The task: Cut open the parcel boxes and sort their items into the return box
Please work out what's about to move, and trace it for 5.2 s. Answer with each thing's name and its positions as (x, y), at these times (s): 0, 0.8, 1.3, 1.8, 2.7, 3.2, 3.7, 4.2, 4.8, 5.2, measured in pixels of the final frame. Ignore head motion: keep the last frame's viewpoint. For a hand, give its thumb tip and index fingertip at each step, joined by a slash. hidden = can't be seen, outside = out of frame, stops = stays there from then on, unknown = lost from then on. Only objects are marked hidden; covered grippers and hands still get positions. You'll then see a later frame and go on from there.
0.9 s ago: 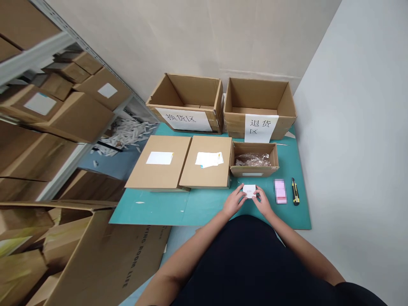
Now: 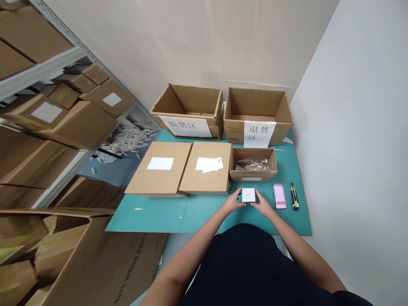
small green and white product box: (249, 196) (248, 196) (249, 199) (257, 194) (272, 100) (273, 94) (271, 121) (272, 125) (276, 121) (276, 121)
left hand: (246, 206)/(245, 187) (245, 207)/(246, 189) (247, 208)/(246, 190) (255, 205)/(252, 184) (268, 106)/(268, 83) (267, 98)/(270, 88) (256, 113)/(257, 109) (255, 119)/(257, 117) (249, 122)/(251, 118) (231, 159)/(228, 151)
right hand: (250, 203)/(252, 188) (250, 205)/(251, 190) (252, 208)/(252, 190) (260, 205)/(261, 182) (274, 103)/(274, 83) (275, 98)/(276, 83) (274, 126)/(274, 116) (271, 128)/(274, 121) (276, 118)/(276, 112) (271, 161)/(275, 155)

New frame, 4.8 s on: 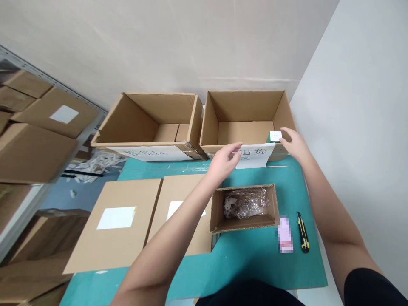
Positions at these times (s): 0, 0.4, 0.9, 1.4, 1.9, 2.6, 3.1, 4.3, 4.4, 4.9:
small open carton with plastic wrap: (245, 207) (247, 205) (250, 205) (256, 234) (255, 243) (252, 241) (250, 239) (248, 247) (249, 250) (250, 264)
left hand: (240, 153)/(243, 144) (219, 207)/(214, 191) (214, 224)/(218, 209) (214, 269)/(219, 239) (213, 277)/(214, 248) (216, 268)/(216, 244) (215, 264)/(216, 241) (212, 283)/(212, 260) (211, 288)/(212, 262) outside/(207, 278)
right hand: (280, 139)/(278, 128) (276, 203)/(280, 189) (282, 214)/(276, 208) (300, 251)/(293, 242) (295, 265)/(288, 248) (289, 262)/(282, 244) (284, 259)/(278, 241) (289, 280)/(281, 254) (291, 286)/(283, 259) outside/(288, 282)

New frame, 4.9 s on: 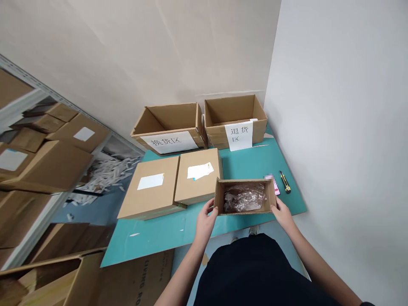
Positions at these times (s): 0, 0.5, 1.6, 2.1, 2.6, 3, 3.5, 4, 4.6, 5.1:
small open carton with plastic wrap: (245, 196) (259, 218) (287, 262) (286, 258) (286, 248) (288, 244) (277, 234) stops
left hand: (217, 206)/(216, 198) (229, 224)/(232, 212) (279, 245)/(285, 239) (278, 243)/(284, 237) (277, 232)/(281, 225) (279, 229)/(282, 222) (271, 234)/(270, 223) (260, 244)/(260, 236) (233, 224)/(235, 218) (215, 215)/(218, 211)
right hand: (271, 205)/(268, 193) (284, 253)/(286, 237) outside (308, 295)/(309, 290) (302, 273)/(304, 273) (303, 269)/(306, 271) (305, 273)/(306, 271) (307, 266)/(307, 260) (282, 238)/(281, 229) (257, 217)/(255, 212)

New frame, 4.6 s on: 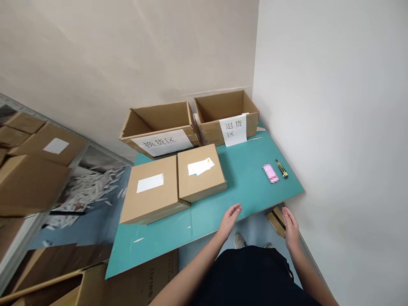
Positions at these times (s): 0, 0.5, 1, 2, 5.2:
sealed cardboard parcel with overlapping labels: (201, 173) (201, 173) (201, 173) (201, 173) (233, 178)
left hand: (240, 209)/(241, 205) (222, 204)/(223, 201) (204, 196)/(199, 200) (203, 191)/(198, 196) (200, 180)/(204, 180)
right hand: (286, 214)/(283, 208) (261, 199)/(259, 197) (236, 169)/(234, 170) (225, 167)/(225, 167) (257, 161)/(253, 163)

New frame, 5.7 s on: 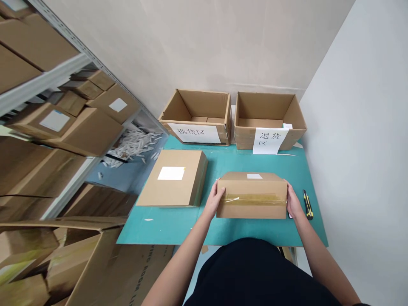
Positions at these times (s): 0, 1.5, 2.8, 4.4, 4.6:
left hand: (223, 187)/(221, 179) (225, 178)/(225, 176) (224, 186)/(224, 182) (221, 207)/(220, 200) (224, 209)/(223, 199)
right hand: (290, 186)/(284, 179) (280, 180)/(277, 176) unknown

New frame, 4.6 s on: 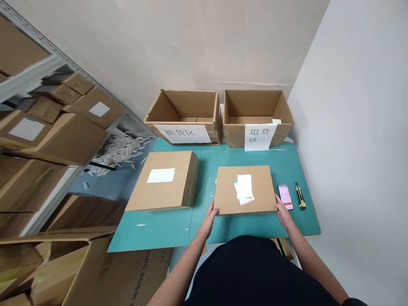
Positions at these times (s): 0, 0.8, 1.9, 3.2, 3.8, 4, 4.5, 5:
sealed cardboard parcel with overlapping labels: (245, 190) (245, 191) (249, 192) (246, 191) (249, 188) (255, 187) (250, 186) (240, 195)
right hand: (274, 202)/(271, 193) (270, 194)/(271, 187) (272, 184)/(274, 179) (263, 193)/(263, 181) (267, 190)/(269, 178) (279, 188)/(279, 178) (281, 189)/(279, 181) unknown

